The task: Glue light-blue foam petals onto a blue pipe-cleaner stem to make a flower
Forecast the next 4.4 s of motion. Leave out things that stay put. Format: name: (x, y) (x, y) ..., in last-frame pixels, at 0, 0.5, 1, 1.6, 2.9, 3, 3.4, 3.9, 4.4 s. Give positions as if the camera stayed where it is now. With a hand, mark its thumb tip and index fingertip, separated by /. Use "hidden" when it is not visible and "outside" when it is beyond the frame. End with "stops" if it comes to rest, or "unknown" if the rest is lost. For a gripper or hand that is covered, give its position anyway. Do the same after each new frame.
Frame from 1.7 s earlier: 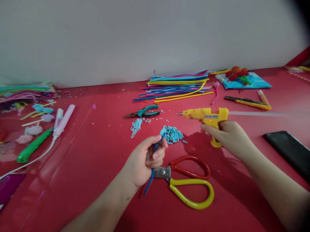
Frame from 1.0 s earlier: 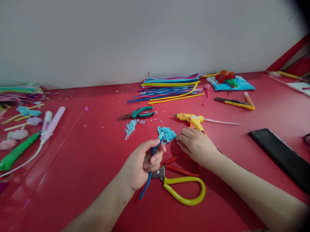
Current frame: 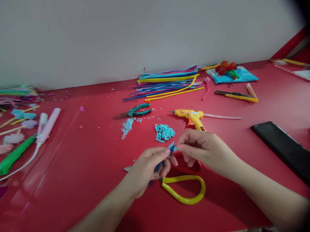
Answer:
yellow hot glue gun: (192, 117) (192, 117) (192, 117) (192, 117) (192, 117) (192, 117) (190, 118) (195, 116) (198, 134)
blue pipe-cleaner flower stem: (162, 162) (169, 152) (170, 152) (170, 152) (164, 147) (163, 145) (147, 132) (139, 144) (148, 131)
left hand: (170, 149)/(176, 166) (169, 150)/(173, 166) (170, 152)/(173, 168) (172, 154)/(173, 169) (165, 149)/(170, 162) (163, 148)/(167, 158) (147, 134)/(151, 142) (144, 132)/(150, 140) (147, 133)/(151, 142)
right hand: (178, 148)/(181, 152) (177, 150)/(182, 153) (177, 149)/(181, 152) (180, 151)/(180, 152) (182, 141)/(181, 144) (185, 136)/(186, 138) (191, 124)/(199, 127) (192, 133)/(188, 128) (188, 146)/(180, 144)

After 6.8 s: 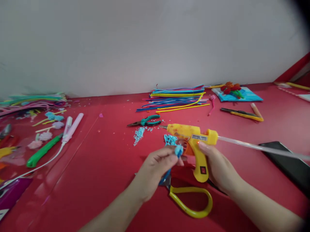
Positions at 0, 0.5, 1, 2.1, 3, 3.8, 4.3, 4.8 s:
yellow hot glue gun: (194, 139) (187, 143) (185, 144) (204, 149) (204, 150) (204, 150) (208, 147) (201, 128)
blue pipe-cleaner flower stem: (174, 160) (189, 173) (188, 172) (157, 151) (161, 142) (161, 142) (158, 139) (164, 142)
left hand: (177, 155)/(182, 164) (190, 171)/(196, 182) (190, 170)/(193, 181) (162, 143)/(163, 152) (162, 144)/(163, 153) (162, 143)/(163, 153) (158, 141)/(160, 149) (164, 144)/(167, 152)
right hand: (196, 143)/(185, 153) (214, 139)/(216, 133) (211, 136)/(216, 143) (197, 158)/(190, 159) (197, 156)/(200, 166) (197, 156)/(205, 169) (198, 154)/(193, 154) (198, 133)/(203, 141)

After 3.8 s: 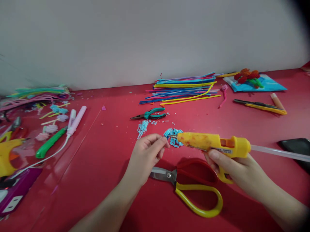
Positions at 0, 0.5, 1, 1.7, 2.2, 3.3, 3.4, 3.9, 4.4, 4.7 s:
yellow hot glue gun: (217, 146) (222, 144) (210, 122) (206, 122) stops
blue pipe-cleaner flower stem: (166, 137) (163, 134) (169, 137) (169, 142) (177, 149) (175, 154) (174, 154) (176, 154) stops
left hand: (167, 138)/(168, 148) (163, 136)/(165, 144) (170, 139)/(172, 147) (172, 142)/(172, 153) (179, 148)/(180, 160) (186, 156)/(185, 160) (185, 155)/(185, 159) (185, 155)/(183, 164) (182, 153)/(177, 165) (184, 157)/(183, 161)
right hand: (207, 153)/(215, 168) (208, 151)/(202, 151) (207, 127)/(212, 136) (185, 143)/(182, 146) (193, 145)/(192, 147) (193, 149)/(193, 151) (195, 149)/(194, 151) stops

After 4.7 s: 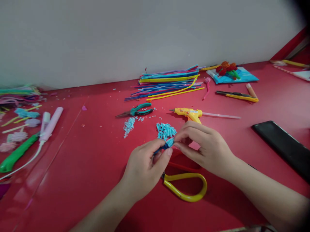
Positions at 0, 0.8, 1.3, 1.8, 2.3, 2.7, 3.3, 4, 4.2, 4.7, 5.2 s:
yellow hot glue gun: (191, 115) (191, 115) (191, 115) (191, 115) (191, 115) (191, 115) (192, 116) (189, 108) (187, 110) (195, 123) (194, 137)
blue pipe-cleaner flower stem: (163, 148) (167, 153) (169, 151) (162, 154) (160, 154) (160, 153) (146, 147) (138, 142) (140, 144) (137, 146) (139, 151)
left hand: (168, 151)/(169, 155) (167, 156)/(170, 163) (170, 152)/(174, 163) (171, 155)/(170, 164) (168, 154)/(167, 162) (166, 153)/(166, 162) (148, 136)/(150, 152) (144, 125)/(144, 134) (147, 128)/(148, 138) (141, 134)/(145, 145) (143, 137)/(149, 147)
right hand: (180, 143)/(177, 145) (182, 160)/(177, 151) (184, 155)/(181, 157) (183, 152)/(179, 153) (185, 150)/(177, 147) (182, 148)/(177, 149) (191, 123)/(202, 126) (193, 114)/(193, 113) (188, 122)/(188, 118) (187, 140)/(183, 139) (185, 147)/(188, 154)

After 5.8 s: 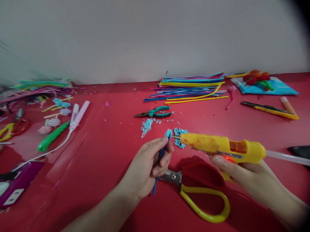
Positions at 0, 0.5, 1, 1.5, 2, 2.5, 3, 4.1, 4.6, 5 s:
yellow hot glue gun: (226, 150) (225, 149) (233, 140) (220, 123) (218, 125) stops
blue pipe-cleaner flower stem: (161, 154) (161, 154) (160, 150) (162, 143) (168, 146) (170, 147) (168, 148) (188, 156) stops
left hand: (166, 140)/(172, 152) (166, 140)/(172, 152) (164, 136)/(169, 148) (167, 137)/(169, 147) (171, 140)/(175, 151) (173, 142)/(177, 153) (172, 142)/(176, 153) (189, 157)/(189, 172) (189, 159)/(190, 175) (190, 159)/(191, 175)
right hand: (209, 157)/(204, 159) (209, 157)/(202, 158) (214, 149)/(209, 148) (214, 127)/(223, 137) (187, 144)/(180, 141) (188, 142)/(182, 142) (197, 140)/(194, 143) (199, 157)/(200, 160) (199, 155)/(202, 158) (199, 154)/(201, 158)

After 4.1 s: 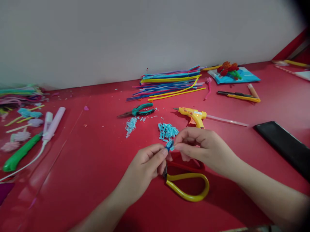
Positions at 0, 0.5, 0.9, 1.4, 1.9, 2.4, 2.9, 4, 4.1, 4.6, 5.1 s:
blue pipe-cleaner flower stem: (167, 148) (168, 150) (168, 150) (169, 150) (168, 158) (172, 161) (170, 160) (166, 168) (168, 170) (171, 178) (169, 175)
left hand: (168, 150)/(170, 163) (169, 151)/(171, 165) (169, 151)/(171, 166) (168, 152)/(171, 165) (165, 162)/(171, 166) (167, 165)/(176, 168) (168, 163)/(174, 169) (169, 181)/(175, 161) (169, 182)/(175, 162) (172, 185)/(183, 176) (169, 186)/(177, 171)
right hand: (176, 148)/(177, 150) (177, 146)/(179, 148) (177, 145)/(179, 148) (182, 143)/(181, 141) (182, 166)/(183, 161) (187, 171)/(182, 171) (190, 171)/(187, 171) (172, 170)/(173, 178) (173, 173)/(173, 179) (172, 173)/(171, 180) (172, 177)/(168, 182)

